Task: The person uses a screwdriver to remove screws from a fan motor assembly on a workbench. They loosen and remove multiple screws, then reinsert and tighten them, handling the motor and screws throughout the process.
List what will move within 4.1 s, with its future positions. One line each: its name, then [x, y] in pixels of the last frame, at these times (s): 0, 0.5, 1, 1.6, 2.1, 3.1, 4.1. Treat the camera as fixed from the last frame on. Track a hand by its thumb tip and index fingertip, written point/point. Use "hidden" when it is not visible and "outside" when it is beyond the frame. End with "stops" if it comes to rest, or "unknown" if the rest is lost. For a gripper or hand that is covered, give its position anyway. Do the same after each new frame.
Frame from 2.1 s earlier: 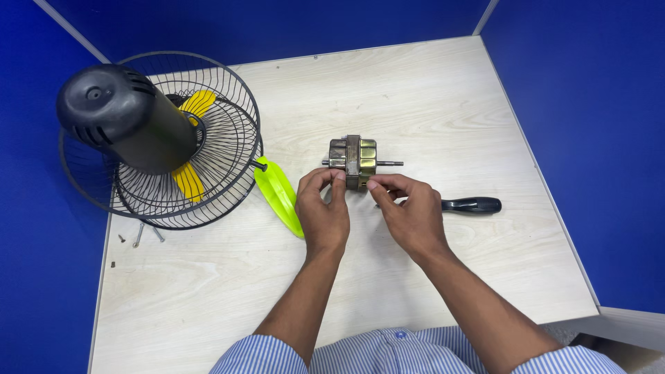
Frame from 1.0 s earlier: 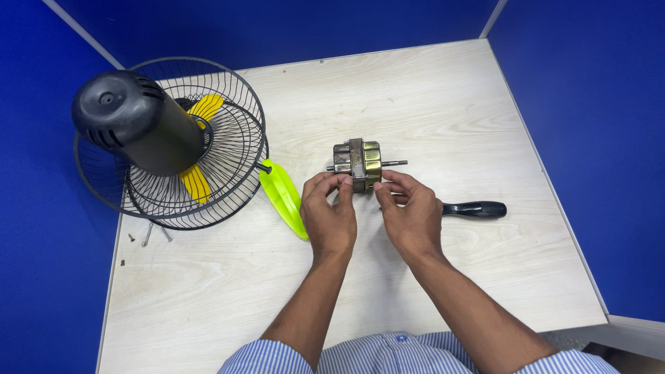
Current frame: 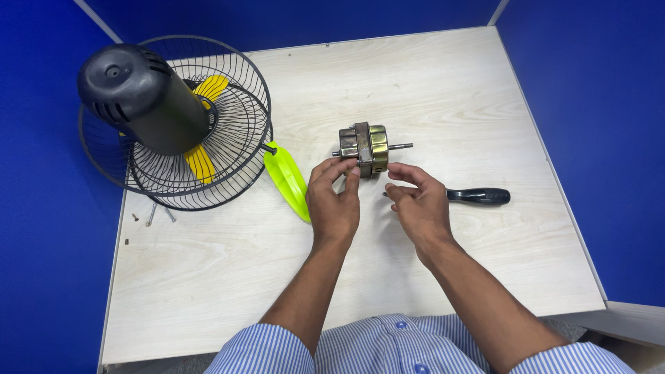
right hand: [387, 188]/[388, 167] [375, 176]/[377, 171] [370, 171]/[373, 175] stops

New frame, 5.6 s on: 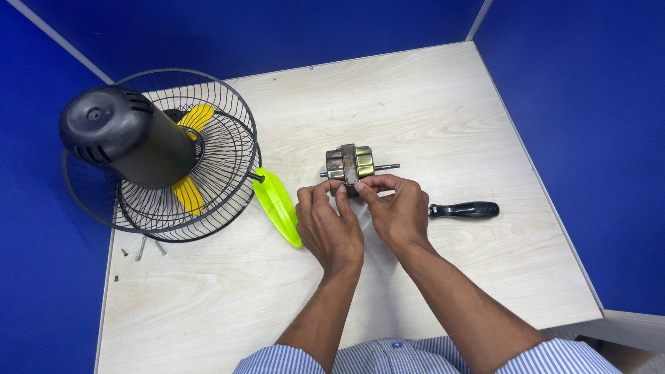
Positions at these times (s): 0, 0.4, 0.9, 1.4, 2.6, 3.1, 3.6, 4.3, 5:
small metal nut: hidden hidden hidden hidden hidden hidden hidden [200, 287] [166, 280]
left hand: [344, 188]/[338, 189] [343, 186]/[337, 189] [339, 190]/[331, 192] [337, 194]/[340, 202] [324, 220]/[326, 226] [345, 222]/[339, 232] [348, 252]/[344, 246] [218, 276]/[210, 275] [155, 273]/[141, 273]

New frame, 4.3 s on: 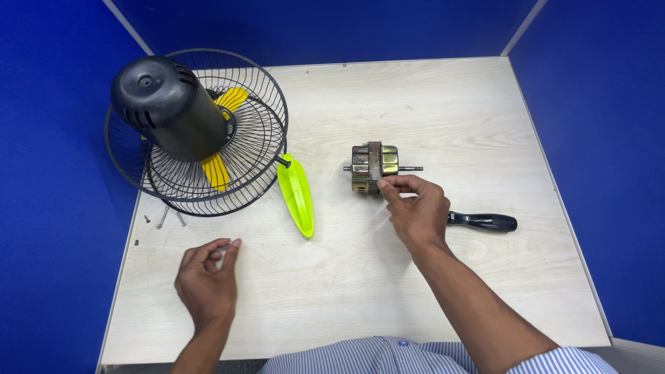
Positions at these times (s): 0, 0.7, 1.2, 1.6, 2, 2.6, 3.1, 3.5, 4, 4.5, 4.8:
small metal nut: [222, 252] [196, 241] [171, 230] stops
left hand: [237, 248]/[230, 245] [177, 238]/[165, 236] [326, 208]/[318, 202] [379, 202]/[361, 176] [375, 204]/[345, 170] [375, 206]/[348, 173] [386, 222]/[360, 177] [388, 216]/[364, 175] [390, 215]/[370, 177] [387, 218]/[374, 178] [384, 218]/[376, 177]
right hand: [380, 188]/[383, 190] [379, 188]/[381, 190] [376, 185]/[380, 189] [380, 185]/[382, 186] [380, 185]/[383, 183] [380, 186]/[383, 183] [382, 186]/[383, 184] [382, 185]/[384, 184] [387, 185]/[386, 185] [393, 178]/[394, 183] [397, 177]/[398, 183]

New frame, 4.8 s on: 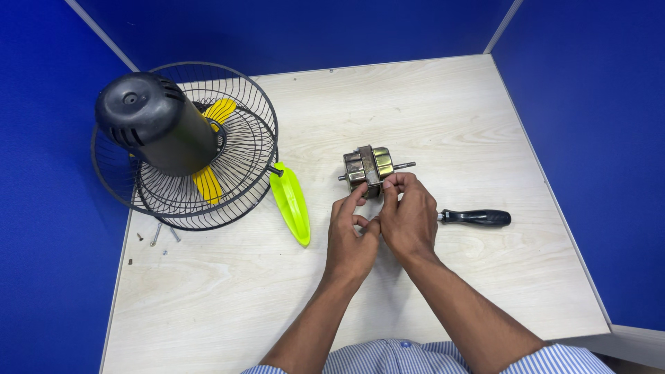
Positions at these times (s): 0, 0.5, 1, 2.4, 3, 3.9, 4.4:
long silver screw: hidden [395, 182] [363, 208] hidden [168, 244] stops
left hand: [377, 224]/[366, 184] [380, 221]/[362, 192] [355, 204]/[358, 209] [213, 265]/[208, 262] [171, 252]/[165, 248] [233, 225]/[208, 229] [385, 221]/[357, 175]
right hand: [387, 183]/[388, 189] [402, 183]/[401, 189] [369, 208]/[369, 208] [375, 218]/[376, 209] [376, 219]/[376, 211] [405, 212]/[410, 206] [447, 220]/[445, 197]

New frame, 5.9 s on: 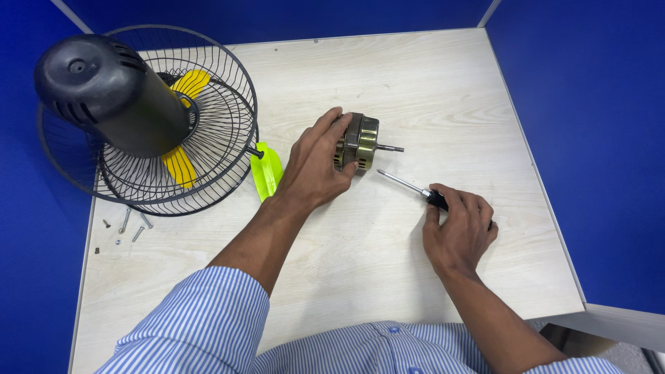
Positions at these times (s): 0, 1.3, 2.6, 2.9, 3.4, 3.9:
black-handled screwdriver: [434, 197] [431, 184] [431, 183] [431, 183] [436, 187] [429, 183]
left hand: [354, 168]/[345, 111] [352, 132]/[335, 111] [349, 137]/[342, 129] [348, 137]/[340, 124] [344, 140]/[336, 128] [346, 157]/[337, 139]
right hand: [430, 212]/[431, 194] [425, 197]/[425, 177] [421, 197]/[424, 180] [421, 196]/[425, 180] [426, 199]/[428, 183] [424, 196]/[427, 178]

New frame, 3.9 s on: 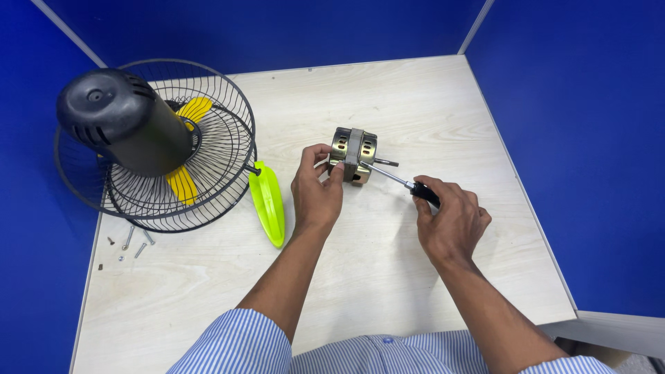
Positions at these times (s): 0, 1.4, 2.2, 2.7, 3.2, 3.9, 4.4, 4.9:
right hand: [417, 204]/[418, 187] [416, 204]/[416, 188] [417, 204]/[421, 186] [416, 205]/[420, 193] [413, 202]/[414, 202] [411, 205]/[417, 196] [402, 212]/[411, 204] [399, 209]/[406, 202]

